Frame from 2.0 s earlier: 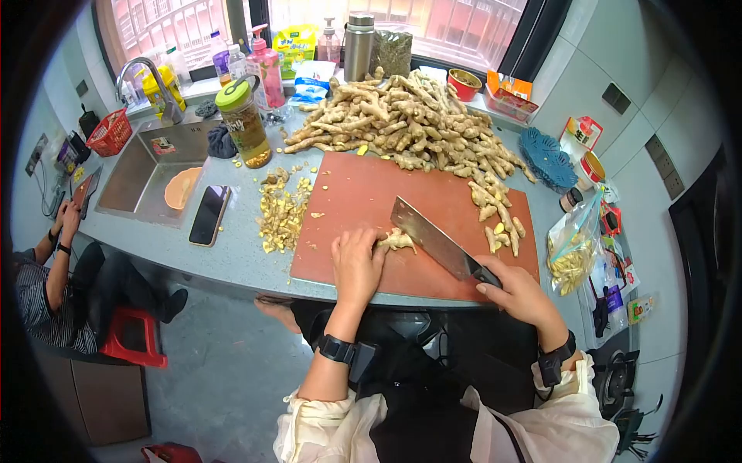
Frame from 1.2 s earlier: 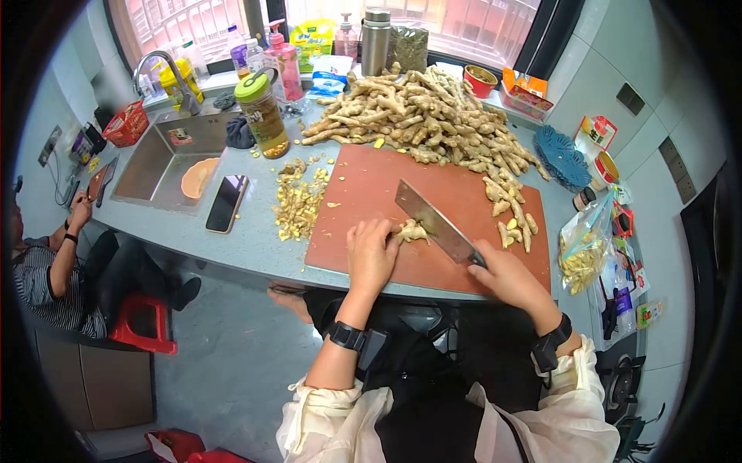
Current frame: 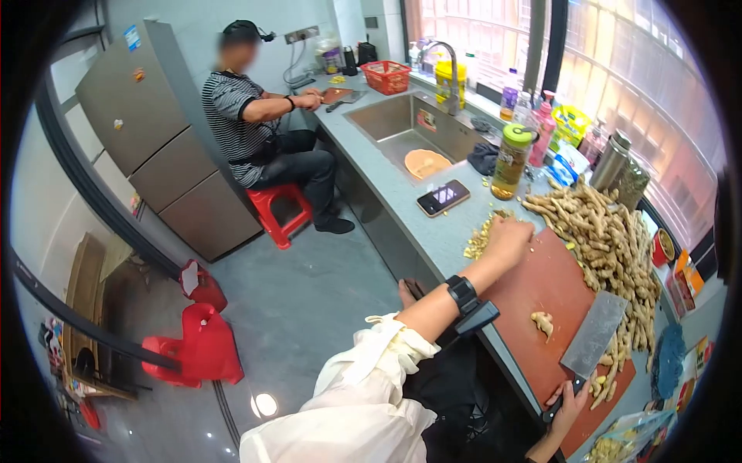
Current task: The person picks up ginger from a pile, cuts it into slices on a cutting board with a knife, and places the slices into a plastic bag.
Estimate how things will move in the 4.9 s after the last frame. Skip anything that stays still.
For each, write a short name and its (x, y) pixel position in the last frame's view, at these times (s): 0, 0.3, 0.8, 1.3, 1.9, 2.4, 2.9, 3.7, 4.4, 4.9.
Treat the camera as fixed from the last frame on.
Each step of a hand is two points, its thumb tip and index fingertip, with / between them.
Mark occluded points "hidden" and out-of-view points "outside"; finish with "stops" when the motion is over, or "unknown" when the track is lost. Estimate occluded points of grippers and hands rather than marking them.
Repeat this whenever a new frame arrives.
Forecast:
left hand: (526, 244)/(528, 242) (488, 225)/(488, 219) (539, 293)/(540, 283) (535, 292)/(534, 287) stops
right hand: (570, 381)/(589, 364) (570, 380)/(593, 366) (570, 382)/(589, 368) (567, 381)/(583, 368) (568, 378)/(569, 379) (565, 380)/(589, 365) stops

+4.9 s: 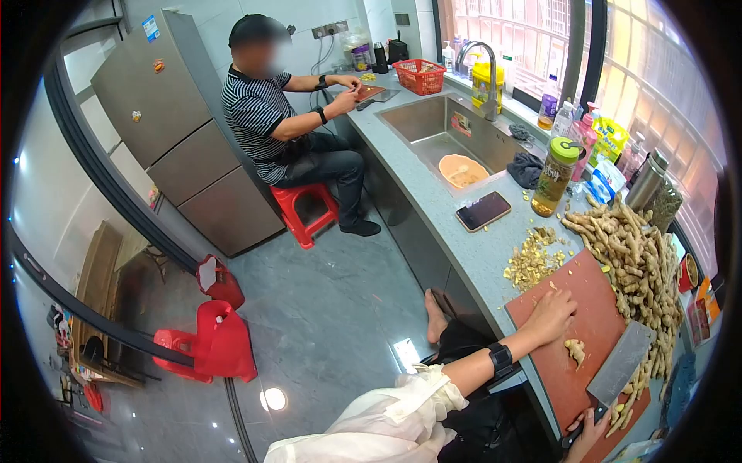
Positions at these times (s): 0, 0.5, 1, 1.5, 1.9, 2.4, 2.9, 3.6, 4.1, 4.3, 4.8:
left hand: (569, 317)/(570, 313) (570, 317)/(570, 314) (570, 317)/(570, 313) (570, 317)/(570, 313) (571, 318)/(570, 313) (571, 318)/(570, 314) (571, 319)/(571, 313) (570, 321)/(570, 312) (572, 323)/(572, 315) (575, 341)/(577, 333) (569, 353)/(577, 343)

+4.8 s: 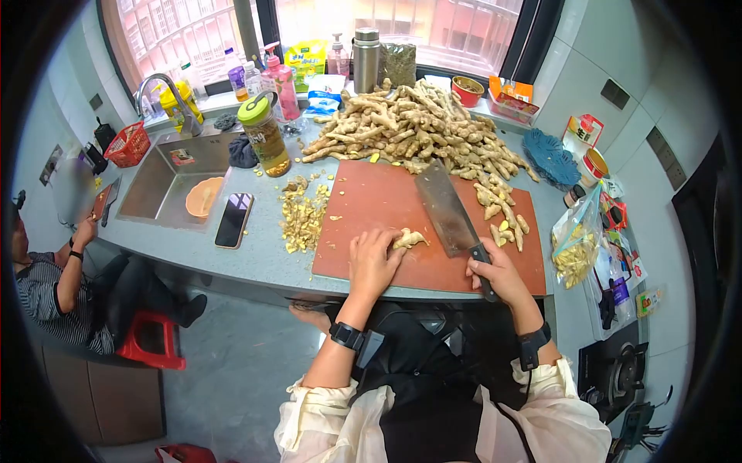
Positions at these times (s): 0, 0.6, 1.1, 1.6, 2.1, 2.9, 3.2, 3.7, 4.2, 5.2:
cleaver with black handle: (448, 213) (428, 220) (420, 217) (423, 212) (417, 217) (410, 213) (408, 213) (405, 213) (421, 214) (410, 212)
right hand: (471, 262)/(467, 247) (458, 270)/(452, 253) (451, 263)/(454, 254) (457, 256)/(455, 246) (453, 260)/(459, 246) (446, 258)/(453, 243) unknown

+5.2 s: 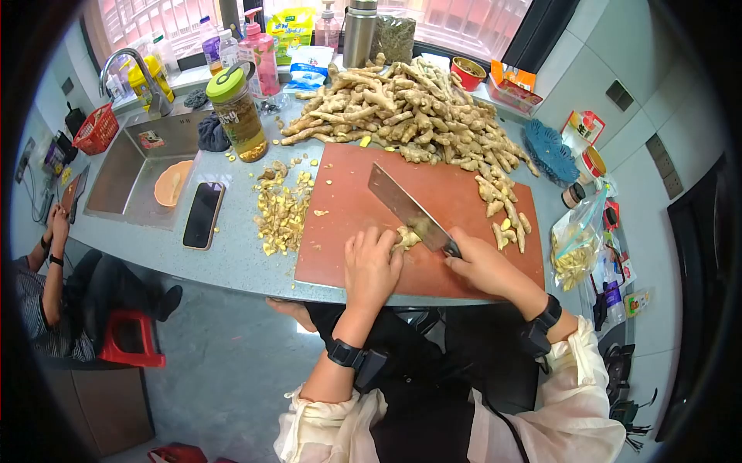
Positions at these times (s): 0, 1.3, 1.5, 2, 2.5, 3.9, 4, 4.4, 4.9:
cleaver with black handle: (409, 210) (409, 211) (416, 218) (411, 214) (406, 194) (442, 224) (442, 207) (431, 213) (439, 222)
knobby piece of ginger: (406, 238) (405, 239) (405, 239) (404, 239) (406, 240) (406, 240) (407, 240) (406, 240) (425, 241)
left hand: (398, 250)/(394, 242) (399, 249)/(393, 242) (398, 250)/(395, 241) (398, 251)/(394, 242) (399, 250)/(395, 243) (400, 250)/(396, 242) (400, 250)/(396, 243) (401, 250)/(396, 242) (417, 236)/(411, 220)
right hand: (449, 261)/(455, 246) (449, 267)/(456, 250) (456, 272)/(463, 255) (449, 267)/(454, 251) (438, 247)/(436, 235) (480, 266)/(473, 254) (476, 251)/(473, 244) (479, 258)/(473, 235) (486, 264)/(484, 238)

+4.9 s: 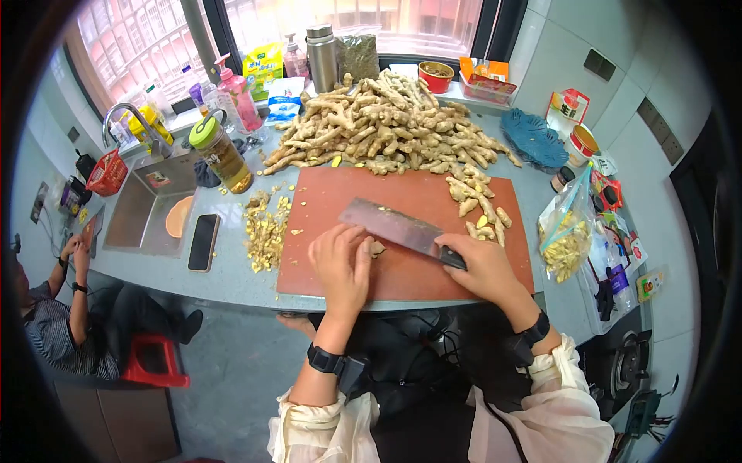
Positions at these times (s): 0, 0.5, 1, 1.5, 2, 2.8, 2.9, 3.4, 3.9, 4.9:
cleaver with black handle: (393, 228) (386, 237) (382, 237) (364, 232) (376, 227) (366, 233) (360, 229) (374, 236) (359, 228) (369, 225)
left hand: (368, 244)/(359, 229) (364, 261)/(356, 251) stops
right hand: (448, 264)/(440, 238) (438, 278)/(426, 255) (432, 272)/(428, 251) (413, 268)/(422, 256) (421, 268)/(426, 250) (415, 269)/(424, 255) (406, 264)/(415, 251) (422, 275)/(430, 260) (404, 263)/(411, 249) (415, 267)/(420, 247)

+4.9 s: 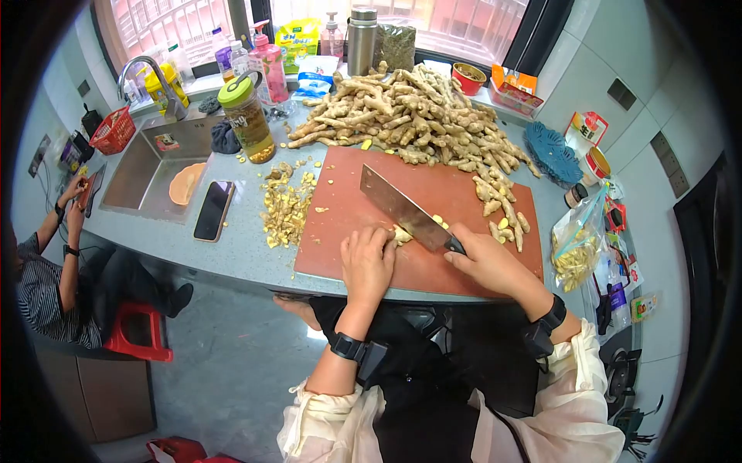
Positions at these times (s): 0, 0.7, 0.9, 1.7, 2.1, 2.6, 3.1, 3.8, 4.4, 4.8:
cleaver with black handle: (406, 211) (389, 212) (387, 205) (395, 205) (408, 210) (403, 217) (384, 211) (387, 207) (395, 192) (449, 201)
right hand: (448, 257)/(454, 239) (428, 255)/(436, 241) (430, 253)/(430, 233) (434, 251)/(429, 229) (449, 256)/(450, 237) (448, 262)/(455, 245) (429, 249)/(438, 235) (429, 248)/(436, 233) (422, 233)/(425, 220) (466, 249)/(462, 242)

